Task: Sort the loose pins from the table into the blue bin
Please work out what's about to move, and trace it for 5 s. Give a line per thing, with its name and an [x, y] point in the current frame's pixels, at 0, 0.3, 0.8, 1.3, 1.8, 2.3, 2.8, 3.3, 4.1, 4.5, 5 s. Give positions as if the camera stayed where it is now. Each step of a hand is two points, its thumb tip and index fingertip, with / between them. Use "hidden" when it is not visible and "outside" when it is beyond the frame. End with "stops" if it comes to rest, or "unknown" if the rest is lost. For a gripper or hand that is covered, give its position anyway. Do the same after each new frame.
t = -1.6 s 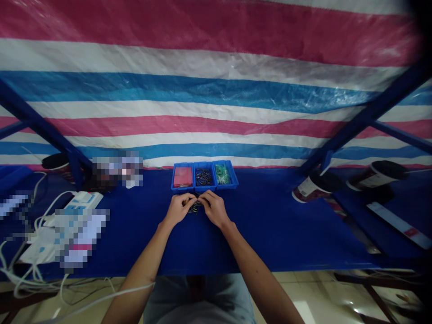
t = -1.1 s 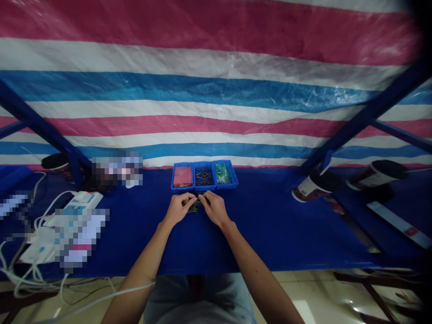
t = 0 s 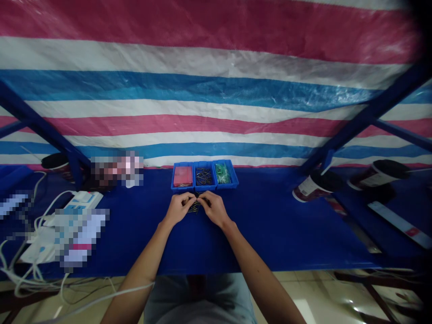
small dark pin: [196, 199] [197, 199] [196, 198] [197, 198] [198, 198] [198, 198] [199, 198] [199, 197] [209, 179] hidden hidden
right hand: [199, 199]/[198, 201] [199, 199]/[197, 200] [199, 200]/[195, 198] [200, 199]/[195, 197] [201, 198]/[197, 198] [201, 197]/[198, 198] [202, 197]/[198, 198] [203, 196]/[199, 197] [212, 180]/[209, 177] [199, 210]/[199, 207] [198, 214]/[198, 210]

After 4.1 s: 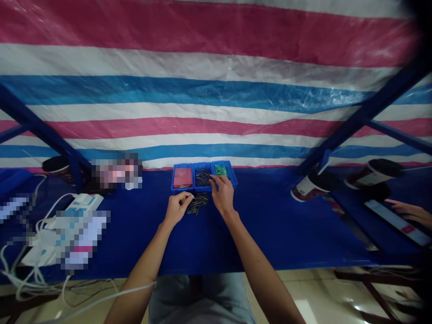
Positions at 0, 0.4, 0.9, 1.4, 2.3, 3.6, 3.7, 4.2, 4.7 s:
small dark pin: hidden hidden [197, 212] [199, 210] [206, 197] [200, 202] stops
right hand: [211, 181]/[208, 178] [199, 211]/[199, 208] [198, 215]/[198, 211] [202, 210]/[199, 212] [211, 199]/[205, 196] [204, 203]/[201, 203] stops

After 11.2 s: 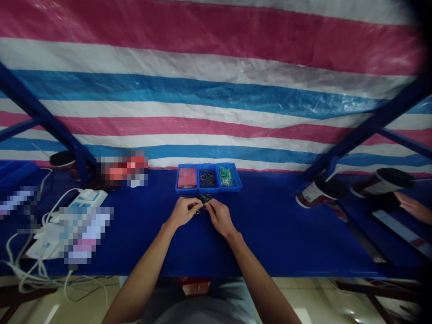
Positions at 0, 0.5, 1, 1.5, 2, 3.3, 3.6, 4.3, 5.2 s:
left hand: [202, 204]/[202, 207] [202, 203]/[202, 207] [202, 203]/[201, 208] [201, 202]/[200, 209] [200, 201]/[196, 210] [201, 200]/[195, 212] [201, 201]/[198, 210] [202, 203]/[202, 206] [200, 200]/[194, 212]

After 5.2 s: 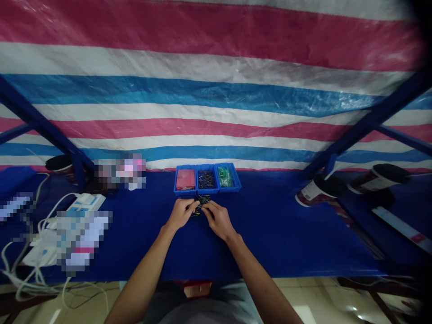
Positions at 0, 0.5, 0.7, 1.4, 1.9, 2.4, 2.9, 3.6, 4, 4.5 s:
small dark pin: [200, 205] [201, 206] [201, 206] [210, 182] hidden hidden hidden hidden hidden hidden
left hand: [199, 202]/[193, 214] [198, 202]/[191, 215] [198, 202]/[190, 216] [191, 195]/[193, 200] [192, 196]/[193, 196] [197, 200]/[198, 205] [203, 207]/[202, 209] [202, 206]/[201, 209] [201, 206]/[202, 208] [200, 205]/[199, 212]
right hand: [204, 209]/[201, 210] [203, 210]/[201, 211] [203, 210]/[200, 212] [212, 185]/[210, 181] [204, 211]/[205, 211] [207, 205]/[207, 207] [206, 204]/[208, 206] [204, 205]/[207, 215] [204, 206]/[204, 212] [205, 207]/[202, 208]

